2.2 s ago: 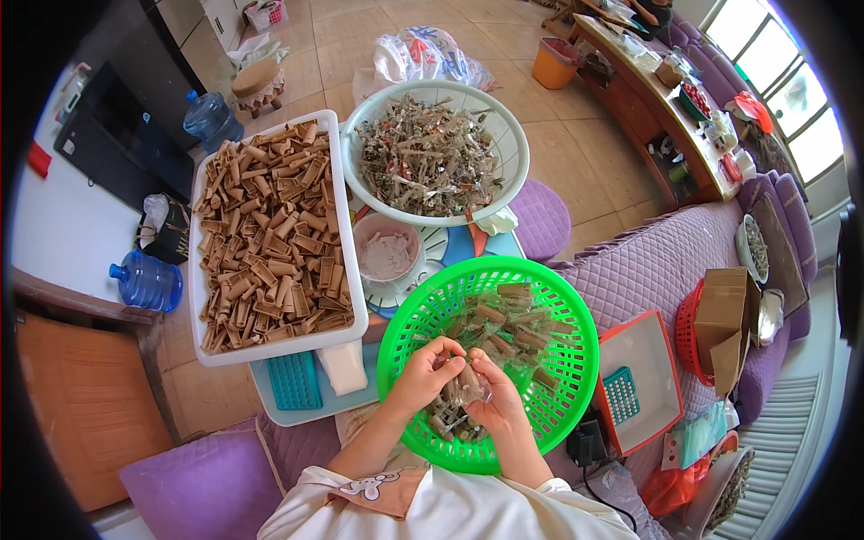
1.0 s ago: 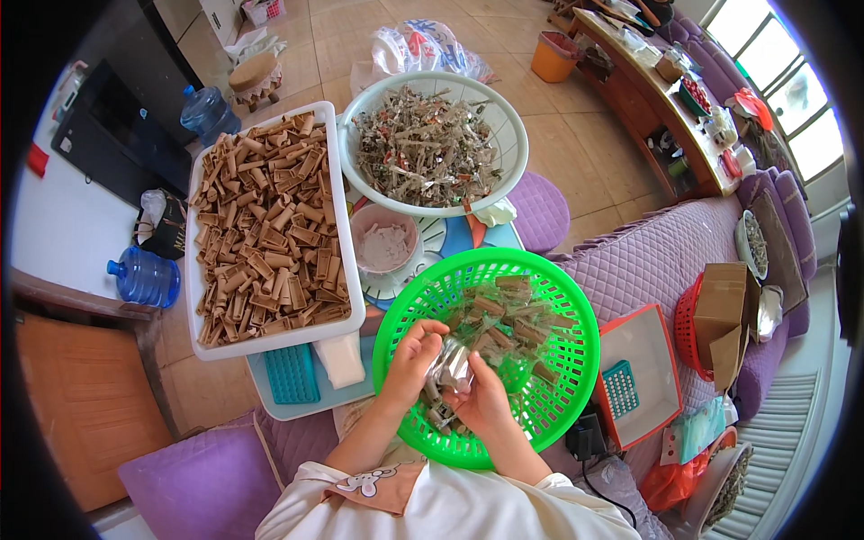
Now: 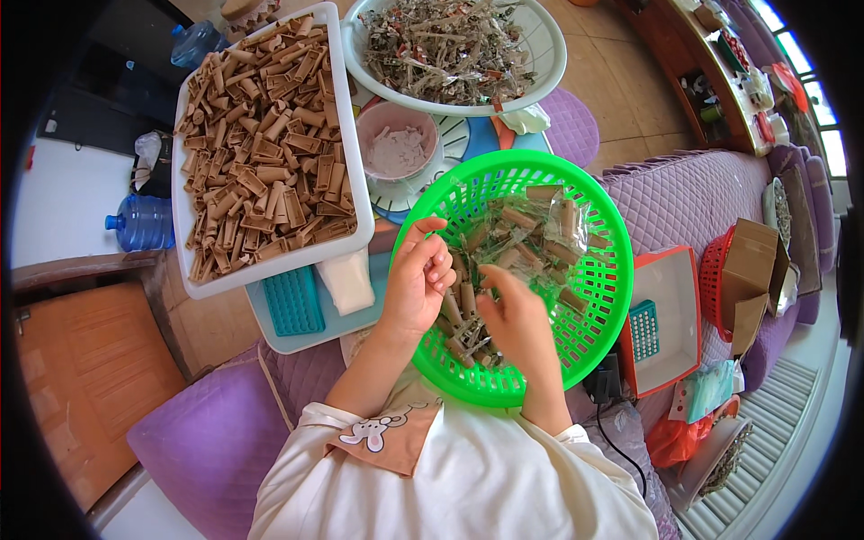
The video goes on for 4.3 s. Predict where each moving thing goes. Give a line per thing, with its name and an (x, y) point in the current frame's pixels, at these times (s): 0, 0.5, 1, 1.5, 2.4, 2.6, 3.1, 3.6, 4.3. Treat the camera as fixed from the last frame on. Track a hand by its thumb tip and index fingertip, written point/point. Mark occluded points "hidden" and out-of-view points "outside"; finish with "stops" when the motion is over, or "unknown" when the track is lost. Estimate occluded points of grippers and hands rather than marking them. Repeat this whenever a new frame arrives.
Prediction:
brown plastic tube piece: (467, 297) (466, 301) (519, 281) (524, 274) (532, 271) (512, 286) (518, 271) (496, 279) (480, 289)
left hand: (436, 238)/(439, 224) (438, 242)/(441, 230) (487, 272)/(495, 262) (479, 269)/(476, 260) (492, 299)/(491, 292) (494, 299)/(489, 286) (392, 287)/(389, 276) (353, 284)/(345, 271) (350, 279)/(334, 270)
right hand: (490, 297)/(492, 270) (472, 310)/(469, 289) (524, 294)/(529, 290) (524, 292)/(528, 278) (545, 272)/(538, 261) (512, 289)/(510, 275) (518, 281)/(517, 256) (499, 289)/(495, 264) (484, 298)/(477, 275)

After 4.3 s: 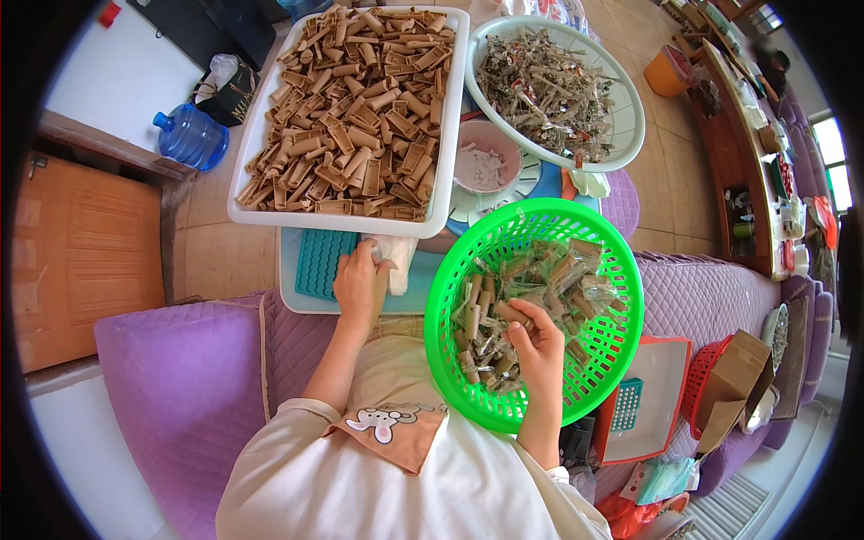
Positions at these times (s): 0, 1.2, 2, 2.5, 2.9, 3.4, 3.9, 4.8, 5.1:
brown plastic tube piece: (512, 313) (533, 310) (560, 255) (539, 277) (547, 269) (560, 266) (570, 279) (538, 289) (532, 305)
small clear plastic bag: hidden (416, 265) (524, 273) (536, 292) (548, 290) (557, 285) (548, 290) (536, 287) (535, 299)
left hand: (388, 265)/(377, 251) (420, 277)/(419, 259) (498, 275)/(494, 244) (524, 298)/(530, 258) (540, 290)/(539, 238) (554, 292)/(546, 235) (542, 268)/(528, 265) (532, 272)/(524, 268) (535, 257)/(527, 245)
right hand: (512, 322)/(512, 301) (531, 328)/(536, 303) (569, 284)/(584, 256) (559, 285)/(563, 255) (544, 314)/(559, 254) (528, 318)/(563, 265) (543, 309)/(565, 273) (517, 322)/(524, 290) (557, 304)/(539, 262)

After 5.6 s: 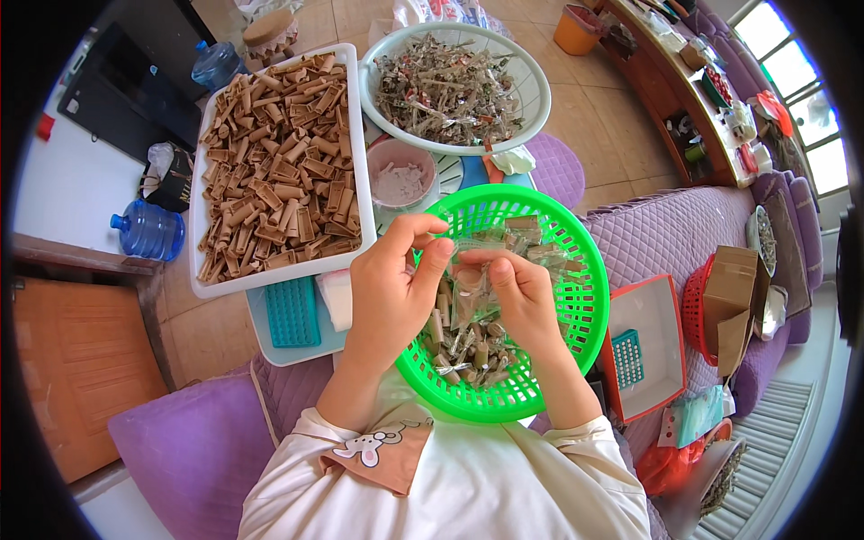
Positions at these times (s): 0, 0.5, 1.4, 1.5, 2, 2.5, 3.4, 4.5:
brown plastic tube piece: (467, 281) hidden hidden hidden (481, 334) (527, 281) (504, 288) (490, 309)
small clear plastic bag: (468, 281) hidden hidden hidden (481, 332) (527, 279) (510, 288) (493, 307)
left hand: (448, 244)/(437, 231) (459, 286)/(464, 275) (476, 287)/(477, 271) (472, 287)/(475, 271) (454, 235)/(453, 228) (489, 287)/(479, 285) (482, 272)/(464, 261) (473, 318)/(485, 281)
right hand: (489, 261)/(463, 257) (467, 299)/(471, 293) (487, 290)/(479, 269) (485, 296)/(479, 275) (496, 317)/(488, 304) (557, 265)/(533, 262) (542, 257)/(511, 248) (486, 273)/(500, 244)

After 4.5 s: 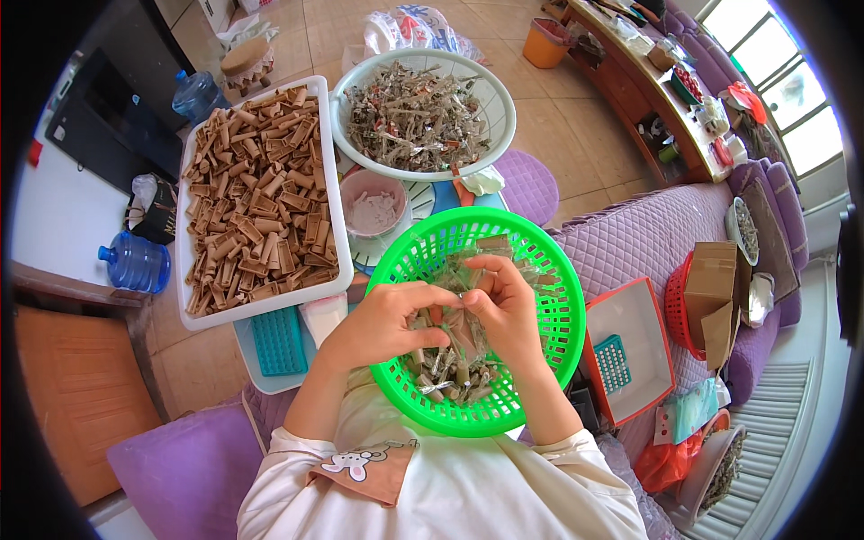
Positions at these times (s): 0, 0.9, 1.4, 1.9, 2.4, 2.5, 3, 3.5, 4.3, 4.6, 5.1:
brown plastic tube piece: (463, 328) (458, 327) (442, 287) (433, 289) (392, 305) (387, 312) (408, 325) (438, 321) (507, 298) (501, 299) (500, 300)
small clear plastic bag: (466, 325) (458, 324) (449, 289) (453, 296) (523, 276) hidden hidden hidden hidden hidden hidden
left hand: (447, 337)/(457, 301) (447, 331)/(454, 309) (433, 294)/(438, 279) (412, 285)/(435, 283) (367, 297)/(390, 289) (363, 301)/(383, 286) (383, 313)/(400, 310) (439, 327)/(428, 313) (310, 344)/(306, 334) (332, 326)/(326, 312) (327, 326)/(326, 322)
right hand: (457, 294)/(469, 265) (435, 304)/(457, 278) (458, 295)/(463, 280) (470, 288)/(468, 277) (534, 248)/(523, 245) (509, 208)/(503, 206) (472, 195)/(482, 192) (444, 324)/(430, 307) (509, 286)/(493, 281) (517, 285)/(490, 280) (517, 294)/(495, 277)

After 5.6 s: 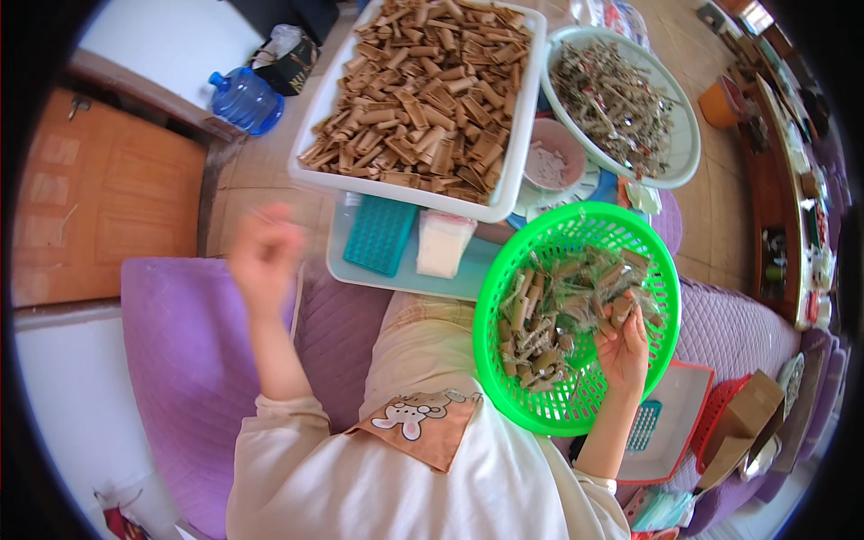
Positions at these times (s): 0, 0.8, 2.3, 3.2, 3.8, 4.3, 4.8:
brown plastic tube piece: (620, 309) (614, 301) (614, 281) (625, 279) (601, 267) (596, 283) (579, 263)
small clear plastic bag: hidden hidden (609, 267) (618, 275) (584, 278) (586, 270) (575, 260)
left hand: (302, 240)/(294, 227) (256, 230)/(255, 230) (590, 301)/(604, 239) (592, 305)/(629, 237) (591, 285)/(584, 199) (593, 267)/(584, 197) (575, 235)/(559, 188)
right hand: (634, 317)/(625, 290) (633, 301)/(616, 287) (643, 284)/(643, 275) (598, 273)/(608, 266) (591, 278)/(614, 232) (564, 295)/(583, 254) (577, 271)/(597, 225)

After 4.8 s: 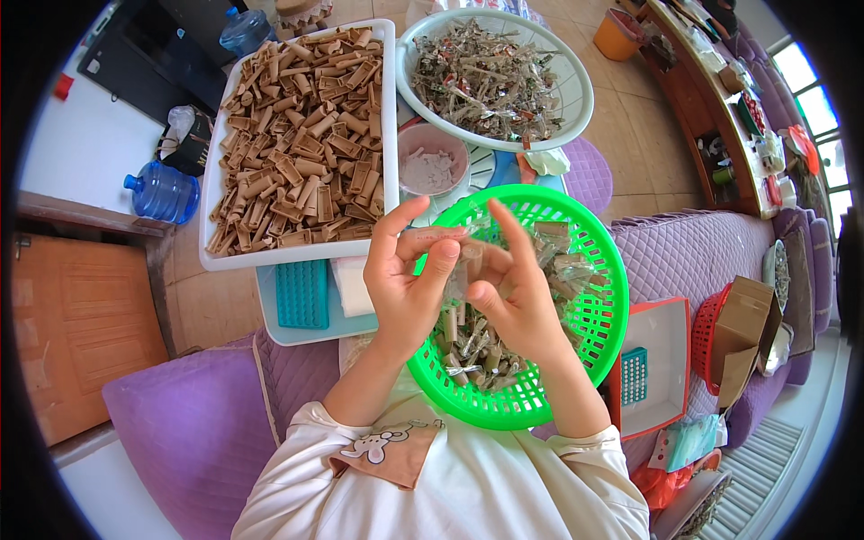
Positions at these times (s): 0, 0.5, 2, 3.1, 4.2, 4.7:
brown plastic tube piece: (468, 270) hidden (533, 297) (542, 255) hidden hidden
small clear plastic bag: (463, 269) (474, 246) (527, 291) (540, 250) hidden hidden
brown plastic tube piece: hidden hidden hidden (450, 325) (443, 330) (509, 261)
left hand: (453, 245)/(424, 202) (468, 257)/(464, 240) (502, 268)/(493, 274) (387, 254)/(390, 265) (427, 279)/(423, 287) (465, 311)/(456, 290)
right hand: (468, 279)/(480, 222) (480, 261)/(468, 250) (544, 265)/(530, 253) (554, 268)/(560, 240) (447, 343)/(446, 319) (522, 257)/(510, 232)

